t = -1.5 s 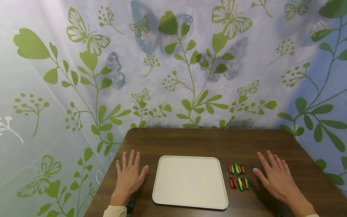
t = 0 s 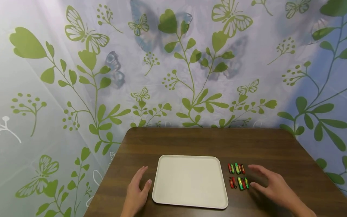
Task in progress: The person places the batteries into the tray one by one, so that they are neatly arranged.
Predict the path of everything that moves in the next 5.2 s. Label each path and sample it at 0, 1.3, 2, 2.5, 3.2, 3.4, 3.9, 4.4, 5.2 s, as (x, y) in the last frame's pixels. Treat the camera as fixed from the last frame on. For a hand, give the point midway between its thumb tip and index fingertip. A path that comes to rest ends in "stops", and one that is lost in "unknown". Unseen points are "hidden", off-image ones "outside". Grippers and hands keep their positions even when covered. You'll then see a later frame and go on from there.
small green-yellow battery: (247, 183) (247, 183) (233, 171) (214, 164) (186, 165) (178, 167) (164, 171) (159, 174) (157, 175)
left hand: (151, 174) (158, 186) stops
right hand: (252, 176) (248, 184) (235, 172) (215, 165) (187, 166) (180, 167) (166, 172) (160, 176) (160, 174)

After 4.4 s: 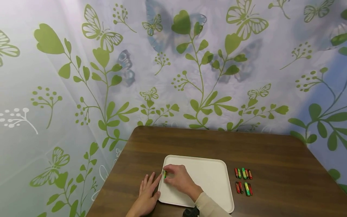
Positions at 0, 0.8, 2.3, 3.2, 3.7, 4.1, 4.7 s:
right hand: (166, 176) (166, 174) (215, 168) (248, 184) (252, 189) stops

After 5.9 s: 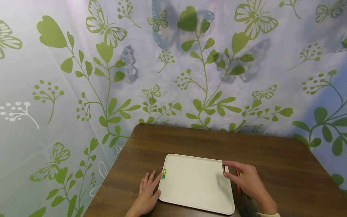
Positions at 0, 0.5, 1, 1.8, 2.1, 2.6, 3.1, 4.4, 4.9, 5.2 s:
small red-black battery: (224, 169) (203, 163) (187, 162) (172, 171) (169, 173) stops
right hand: (226, 169) (205, 163) (189, 163) (172, 172) (169, 174) (167, 175) (169, 174) (203, 176) (215, 179) (221, 181)

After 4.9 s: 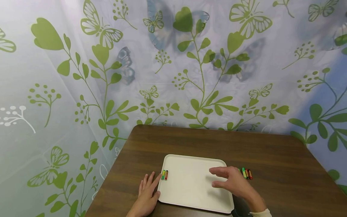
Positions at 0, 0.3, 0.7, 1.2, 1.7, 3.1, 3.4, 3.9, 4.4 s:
larger green-yellow battery: (249, 189) (249, 189) (249, 189) (249, 189) (248, 189) (213, 171) (205, 167) (193, 163) (182, 167)
right hand: (214, 178) (220, 180) (233, 184) (248, 189) (249, 190) (215, 172) (207, 167) (194, 163) (183, 167)

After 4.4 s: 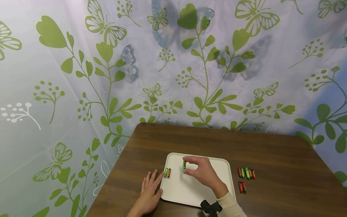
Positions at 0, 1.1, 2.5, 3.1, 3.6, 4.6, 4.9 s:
larger green-yellow battery: (184, 166) (171, 173) stops
right hand: (186, 166) (171, 174) (187, 170) (202, 171) (217, 174) (239, 184) (244, 185)

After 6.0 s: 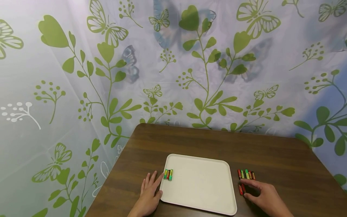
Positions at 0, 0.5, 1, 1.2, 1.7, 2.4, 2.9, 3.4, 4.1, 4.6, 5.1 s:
red-black battery: (244, 189) (244, 189) (235, 179) (228, 175) (213, 167) (193, 163) (183, 169) (176, 173) (173, 174) (175, 175) (178, 175)
right hand: (244, 191) (245, 190) (237, 181) (230, 176) (215, 167) (194, 164) (185, 170) (176, 175) (173, 175) (178, 172) (190, 169)

